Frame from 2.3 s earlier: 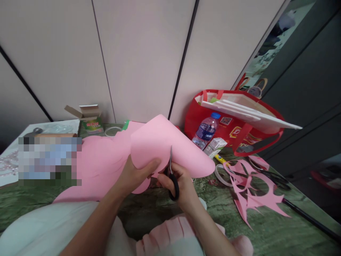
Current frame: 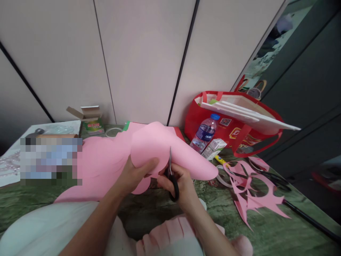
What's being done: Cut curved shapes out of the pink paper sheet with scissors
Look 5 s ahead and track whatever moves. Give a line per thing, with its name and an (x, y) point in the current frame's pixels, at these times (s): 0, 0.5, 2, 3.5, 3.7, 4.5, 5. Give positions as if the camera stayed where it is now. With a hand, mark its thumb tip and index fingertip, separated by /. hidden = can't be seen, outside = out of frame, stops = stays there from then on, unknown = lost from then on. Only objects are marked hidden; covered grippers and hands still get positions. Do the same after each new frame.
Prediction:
pink paper sheet: (170, 149) (172, 149) (172, 146) (168, 147) (168, 147) (180, 147) (178, 147)
left hand: (158, 159)/(153, 158) (157, 158)/(153, 157) (159, 161)/(152, 163) (155, 155)/(151, 163) (156, 156)/(149, 165) (156, 157)/(150, 164) (154, 157)/(153, 157)

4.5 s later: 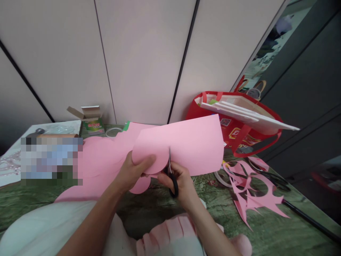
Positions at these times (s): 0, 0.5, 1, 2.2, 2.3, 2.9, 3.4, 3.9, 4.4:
left hand: (156, 157)/(151, 163) (154, 156)/(154, 157) (155, 150)/(148, 163) (157, 154)/(154, 157) (157, 154)/(154, 157) (156, 154)/(152, 157) (157, 152)/(150, 166) stops

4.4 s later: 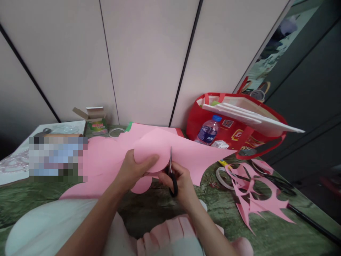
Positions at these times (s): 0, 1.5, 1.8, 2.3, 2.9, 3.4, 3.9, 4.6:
pink paper sheet: (179, 153) (179, 152) (180, 152) (176, 154) (172, 155) (169, 155) (168, 156) (166, 157)
left hand: (160, 157)/(152, 163) (154, 148)/(150, 161) (164, 158)/(158, 167) (165, 163)/(159, 164) (164, 161)/(159, 163) (162, 160)/(159, 163) unknown

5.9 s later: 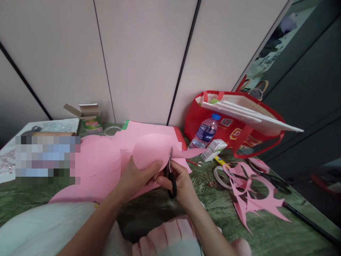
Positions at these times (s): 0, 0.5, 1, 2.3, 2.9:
left hand: (160, 162)/(153, 177) (161, 162)/(153, 177) (162, 163)/(160, 165) (161, 162)/(152, 175) (158, 159)/(150, 172)

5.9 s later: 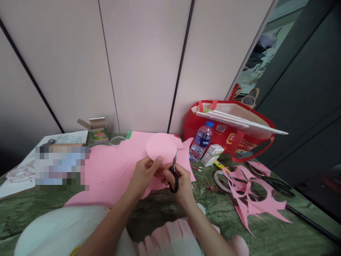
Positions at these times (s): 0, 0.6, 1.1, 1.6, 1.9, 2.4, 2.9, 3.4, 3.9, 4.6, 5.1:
black-handled scissors: (174, 171) (173, 173) (173, 172) (173, 173) stops
pink paper sheet: (158, 167) (156, 174) (155, 179) (153, 180) (153, 180) (152, 180) (152, 180) (152, 186) stops
pink paper oval: (161, 148) (156, 155) (156, 155) (156, 156) (155, 155) (155, 155) (154, 154) (153, 152) (152, 153) (155, 155) (156, 155)
left hand: (165, 157)/(164, 168) (161, 159)/(157, 165) (160, 160)/(156, 169) (160, 160)/(155, 169) (159, 159)/(154, 168) (158, 157)/(155, 166) (157, 157)/(154, 165) (156, 155)/(153, 165) (161, 160)/(157, 171) (164, 163)/(160, 171) (164, 164)/(160, 172)
right hand: (162, 170)/(166, 175) (158, 177)/(165, 177) (160, 177)/(166, 176) (160, 176)/(164, 176) (160, 177)/(164, 176) (161, 177)/(163, 176) (161, 177)/(163, 177) (160, 177)/(163, 178) (156, 180)/(159, 177) (157, 182)/(163, 175) (156, 182)/(164, 175)

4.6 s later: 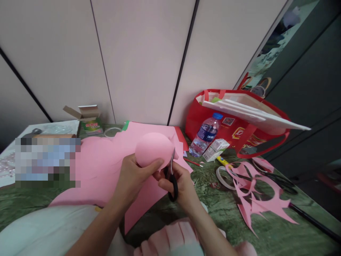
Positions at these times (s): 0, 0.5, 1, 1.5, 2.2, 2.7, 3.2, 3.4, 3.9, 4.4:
left hand: (164, 161)/(159, 170) (164, 162)/(159, 171) (164, 162)/(159, 168) (163, 162)/(158, 169) (162, 161)/(159, 169) (161, 159)/(155, 162) (160, 157)/(154, 155) (159, 156)/(154, 160) (158, 154)/(156, 164) (161, 159)/(159, 169)
right hand: (155, 183)/(163, 174) (154, 183)/(163, 174) (155, 180)/(163, 176) (156, 179)/(162, 176) (158, 176)/(161, 174) stops

